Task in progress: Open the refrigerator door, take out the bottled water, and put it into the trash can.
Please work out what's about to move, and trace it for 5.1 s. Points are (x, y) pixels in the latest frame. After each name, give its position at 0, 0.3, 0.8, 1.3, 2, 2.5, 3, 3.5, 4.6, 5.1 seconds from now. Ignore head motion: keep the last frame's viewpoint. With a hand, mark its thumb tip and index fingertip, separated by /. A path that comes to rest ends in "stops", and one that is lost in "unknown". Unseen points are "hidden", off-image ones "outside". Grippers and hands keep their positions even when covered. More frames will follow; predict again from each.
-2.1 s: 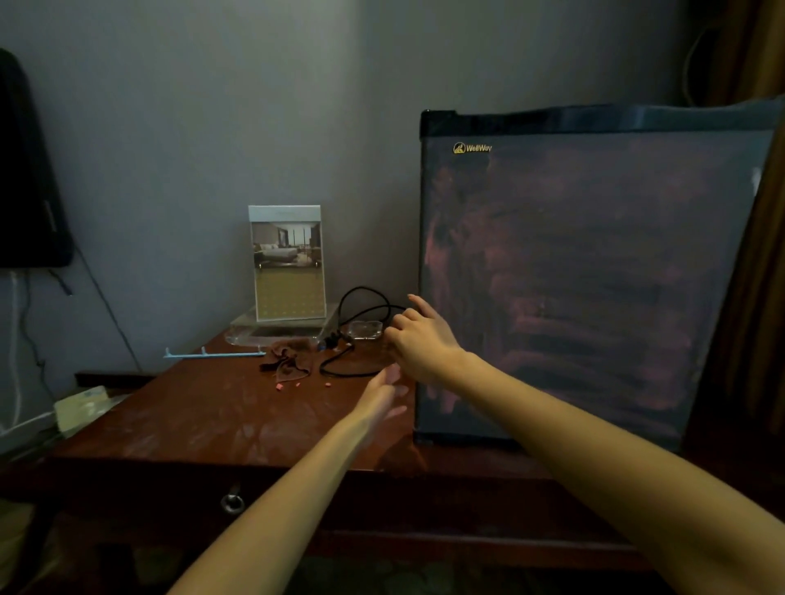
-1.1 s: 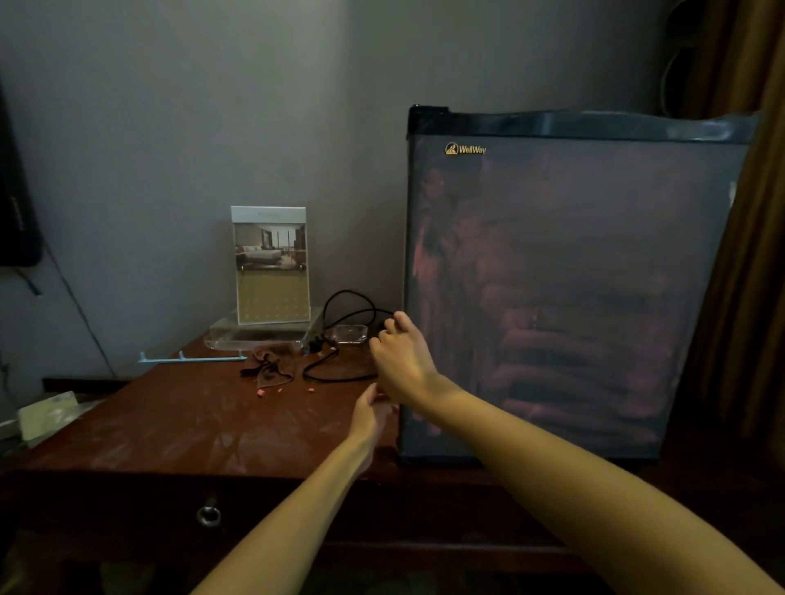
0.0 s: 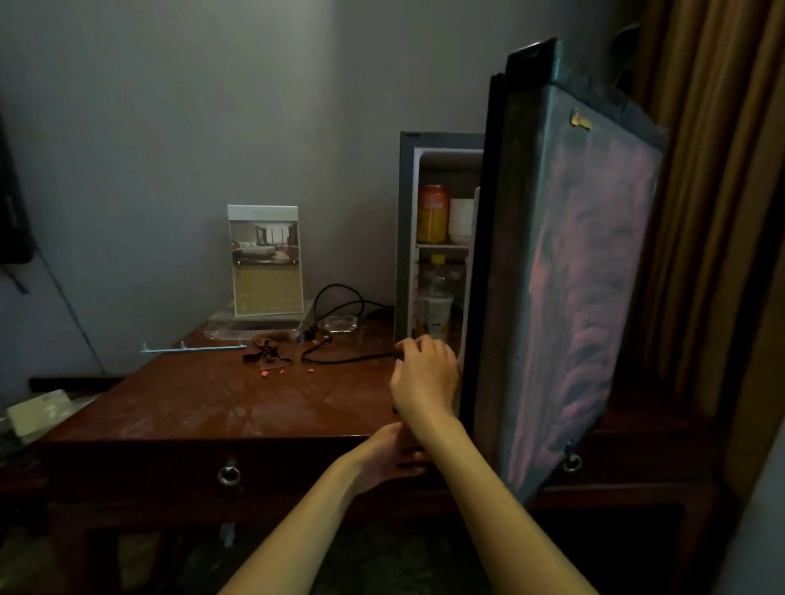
mini refrigerator door: (570, 282) (596, 307) (756, 335) outside outside (637, 299) stops
teal-capped water bottle with blue label: hidden hidden (522, 314) (522, 314) (522, 314) (522, 314) (522, 314) (522, 314) (450, 359) (453, 360)
left hand: (420, 426)/(433, 429) (471, 428)/(468, 416) (567, 454)/(570, 427) (676, 456)/(690, 404) (661, 434)/(688, 396) (489, 399)/(496, 363) (454, 375)/(452, 348) (459, 368)/(456, 348) (456, 359)/(455, 355) (460, 360)/(456, 353)
right hand: (399, 352)/(401, 337) (433, 361)/(438, 334) (598, 423)/(599, 398) (744, 444)/(727, 438) (760, 419)/(750, 401) (542, 357)/(543, 339) (501, 345)/(543, 335) (506, 346)/(537, 341) (508, 360)/(508, 351) (519, 342)/(563, 331)

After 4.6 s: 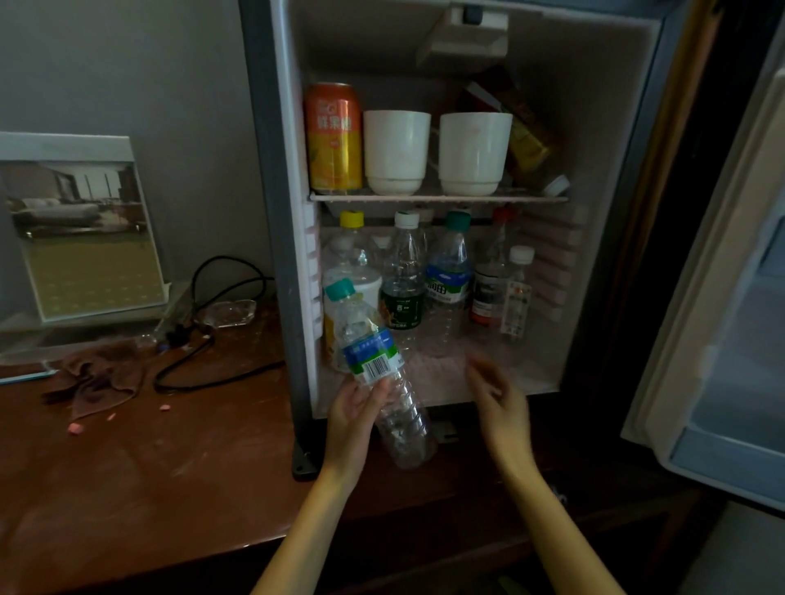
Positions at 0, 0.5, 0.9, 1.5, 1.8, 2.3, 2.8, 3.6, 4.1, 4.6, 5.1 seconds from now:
teal-capped water bottle with blue label: (380, 372) (385, 374) (386, 374) (388, 379) (384, 374) (394, 376) (378, 392) outside hidden hidden hidden
white-capped clear bottle with white label: (515, 301) (515, 301) (501, 301) (482, 324) (470, 358) (448, 372) (425, 383) outside outside outside outside
left hand: (388, 385)/(387, 370) (395, 386)/(389, 370) (395, 388)/(388, 366) (392, 389)/(392, 374) (387, 382)/(394, 372) (415, 430)/(400, 390) (404, 451)/(369, 402) outside unknown
right hand: (465, 372)/(465, 356) (476, 334)/(534, 316) (473, 327)/(525, 314) (453, 355)/(470, 345) (451, 399)/(453, 371) (438, 417)/(437, 385) (425, 424)/(415, 392) outside unknown

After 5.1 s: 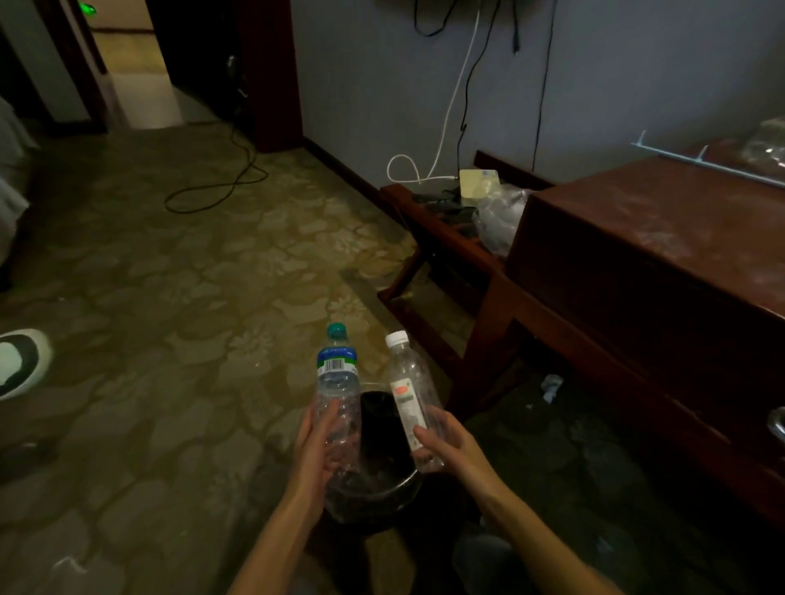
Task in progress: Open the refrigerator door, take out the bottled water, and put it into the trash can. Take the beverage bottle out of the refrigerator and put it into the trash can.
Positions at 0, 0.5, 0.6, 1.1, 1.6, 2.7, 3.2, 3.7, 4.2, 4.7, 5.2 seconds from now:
teal-capped water bottle with blue label: (339, 393) (326, 367) (329, 371) (312, 389) (322, 408) (388, 465) hidden hidden hidden hidden hidden
white-capped clear bottle with white label: (415, 400) (410, 351) (407, 353) (377, 414) hidden hidden hidden hidden hidden hidden hidden
left hand: (342, 404)/(336, 394) (334, 375)/(310, 364) (334, 374)/(310, 366) (318, 394)/(295, 388) (326, 406)/(302, 394) (394, 464)/(384, 451) (376, 453)/(372, 438) (385, 447)/(382, 423) (504, 484)/(495, 437) (719, 591)/(690, 506) outside
right hand: (415, 430)/(418, 406) (408, 376)/(422, 350) (406, 373)/(428, 349) (366, 417)/(381, 387) (375, 462)/(376, 461) (413, 440)/(413, 432) (392, 429)/(391, 426) (431, 433)/(427, 429) (565, 477)/(549, 464) outside outside

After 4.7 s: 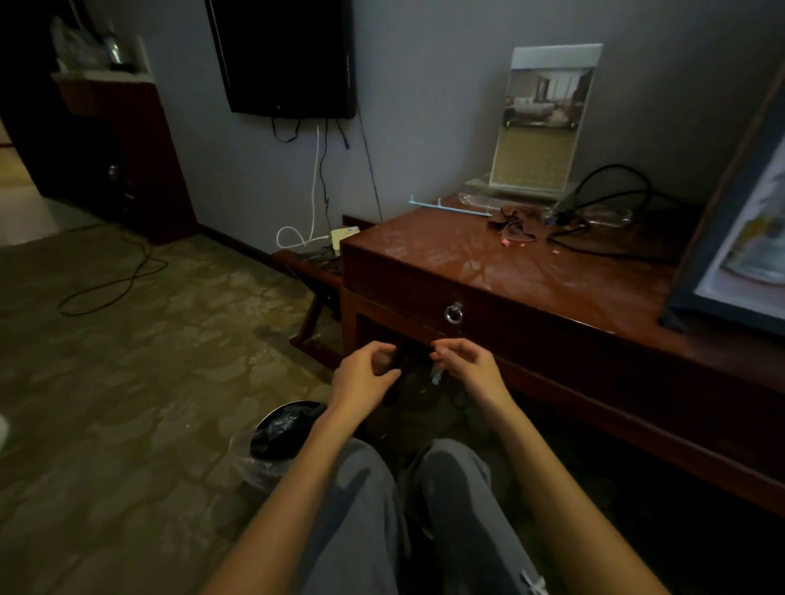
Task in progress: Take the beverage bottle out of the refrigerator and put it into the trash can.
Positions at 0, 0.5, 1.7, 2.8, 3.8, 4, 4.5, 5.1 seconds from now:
left hand: (399, 368)/(392, 346) (451, 331)/(449, 308) outside outside outside outside outside outside
right hand: (440, 350)/(433, 345) (517, 305)/(510, 299) outside outside outside outside outside outside

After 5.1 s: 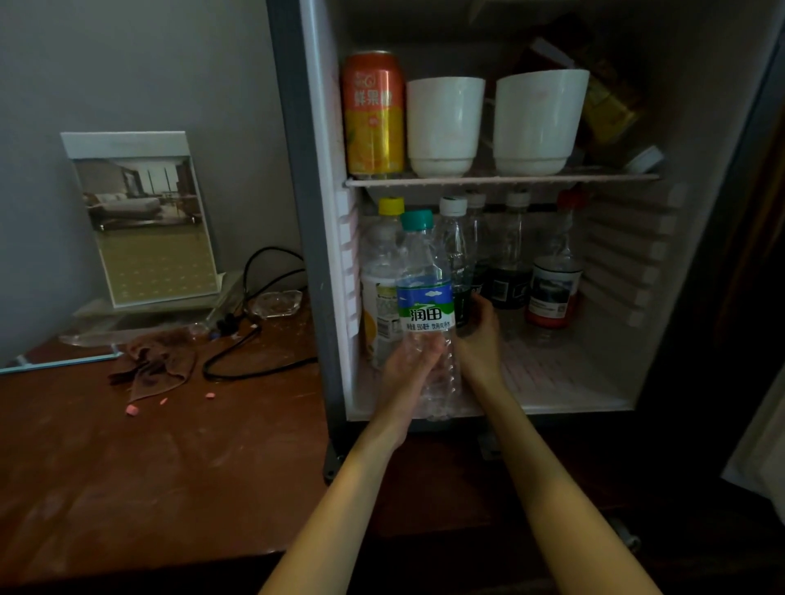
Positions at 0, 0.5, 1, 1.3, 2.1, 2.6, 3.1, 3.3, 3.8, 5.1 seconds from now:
teal-capped water bottle with blue label: (427, 313) (426, 312) (428, 312) (439, 312) (416, 337) (301, 358) outside hidden hidden outside
white-capped bottle with dark green label: (456, 280) (486, 287) (497, 307) (497, 309) (477, 332) (381, 342) outside outside hidden outside
left hand: (452, 341)/(445, 331) (448, 334)/(445, 324) (450, 336)/(450, 323) (464, 363)/(452, 338) (441, 401)/(429, 362) (360, 434)/(320, 389) outside unknown
right hand: (427, 322)/(466, 293) (459, 328)/(497, 297) (490, 348)/(499, 319) (493, 353)/(499, 322) (475, 383)/(476, 344) (376, 408)/(386, 349) outside unknown

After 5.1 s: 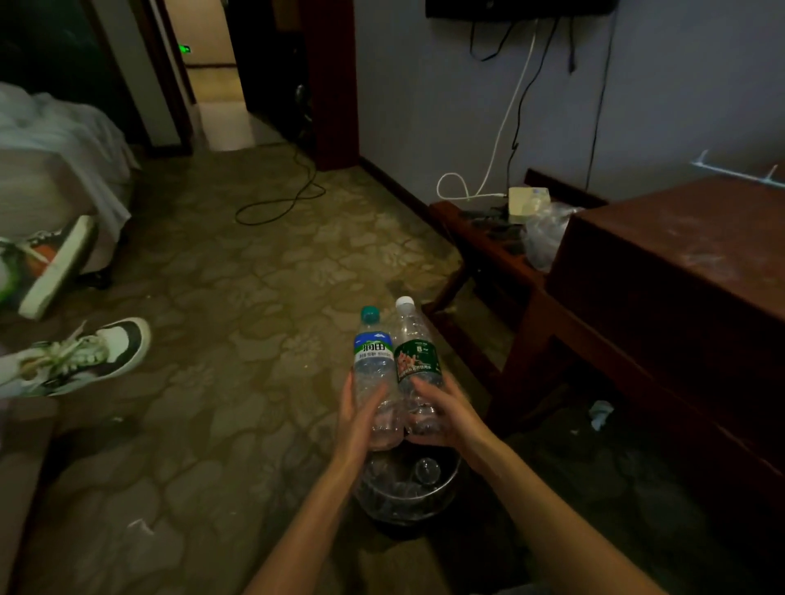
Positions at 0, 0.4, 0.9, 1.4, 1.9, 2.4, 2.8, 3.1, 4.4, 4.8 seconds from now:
teal-capped water bottle with blue label: (375, 375) (364, 396) (345, 421) (372, 447) (391, 453) (393, 462) hidden hidden hidden hidden
white-capped bottle with dark green label: (417, 367) (415, 381) (447, 376) (440, 409) (438, 410) (433, 406) (406, 428) (388, 452) hidden hidden
left hand: (400, 384)/(361, 367) (381, 412)/(344, 398) (352, 424)/(314, 412) (385, 447)/(355, 421) (395, 456)/(381, 438) (397, 478)/(395, 471) (378, 468)/(362, 435) (372, 474)/(360, 438) (410, 452)/(407, 426) (482, 448)/(475, 409)
right hand: (409, 384)/(422, 367) (406, 397)/(432, 382) (441, 382)/(474, 358) (435, 391)/(465, 368) (425, 407)/(450, 376) (424, 398)/(451, 374) (401, 439)/(412, 402) (399, 462)/(388, 422) (452, 420)/(451, 412) (530, 442)/(531, 428)

